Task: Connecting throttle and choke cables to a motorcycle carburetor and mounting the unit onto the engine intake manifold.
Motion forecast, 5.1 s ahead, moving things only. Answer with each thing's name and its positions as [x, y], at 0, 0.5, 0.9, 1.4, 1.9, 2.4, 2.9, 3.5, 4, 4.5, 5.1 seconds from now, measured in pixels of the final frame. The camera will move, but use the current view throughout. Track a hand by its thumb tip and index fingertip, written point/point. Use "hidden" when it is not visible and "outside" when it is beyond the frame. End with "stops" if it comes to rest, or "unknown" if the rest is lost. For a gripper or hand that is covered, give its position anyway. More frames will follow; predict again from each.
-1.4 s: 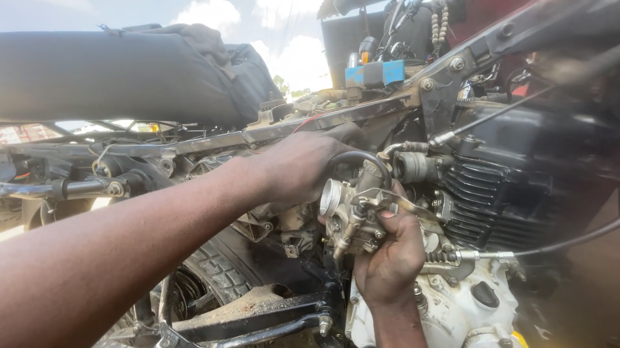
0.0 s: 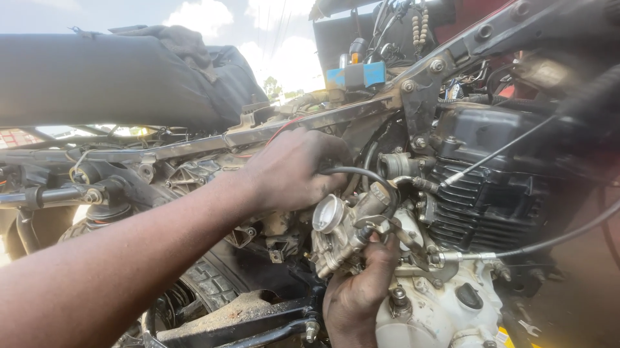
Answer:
silver metal carburetor: [349, 230] [351, 227] [353, 222] [366, 222] [362, 219] [367, 232] [355, 240] [357, 243] [355, 241] [369, 233] [365, 231]
left hand: [337, 176]/[347, 179] [342, 178]/[350, 175] [353, 170]/[345, 179] [347, 181]/[342, 164] [342, 176]/[336, 172] [343, 181]/[349, 171] [336, 181]/[352, 162] [347, 190]/[336, 176] [340, 188]/[346, 159] [362, 192]/[337, 183] [367, 200]/[346, 167]
right hand: [371, 240]/[369, 205] [379, 233]/[357, 202] [378, 218]/[361, 203] [395, 211]/[381, 197] [392, 199]/[368, 182] [399, 226]/[388, 215] [385, 234]/[361, 206] [392, 240]/[388, 244] [388, 240]/[382, 243] [402, 217]/[379, 199] [399, 212]/[377, 200]

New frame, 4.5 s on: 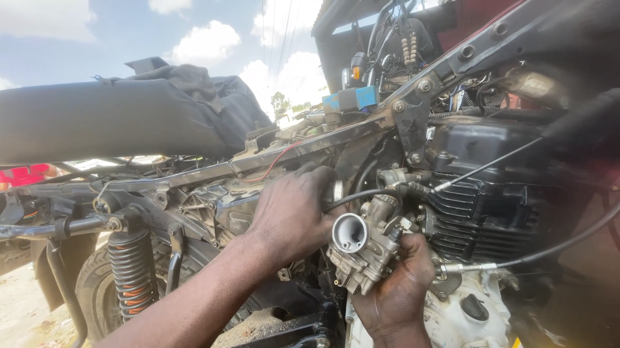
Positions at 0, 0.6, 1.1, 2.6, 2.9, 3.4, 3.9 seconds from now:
silver metal carburetor: [366, 246] [362, 244] [362, 233] [363, 230] [362, 250] [362, 269] [355, 277]
left hand: [357, 207]/[334, 199] [361, 214]/[341, 184] [345, 209]/[341, 191] [313, 205]/[346, 187] [338, 202]/[357, 189] [349, 207]/[330, 191] [336, 214]/[329, 193]
right hand: [397, 228]/[374, 212] [393, 224]/[372, 214] [388, 214]/[375, 216] [389, 204]/[365, 195] [395, 238]/[379, 230] [395, 261]/[384, 259] [389, 266]/[379, 244]

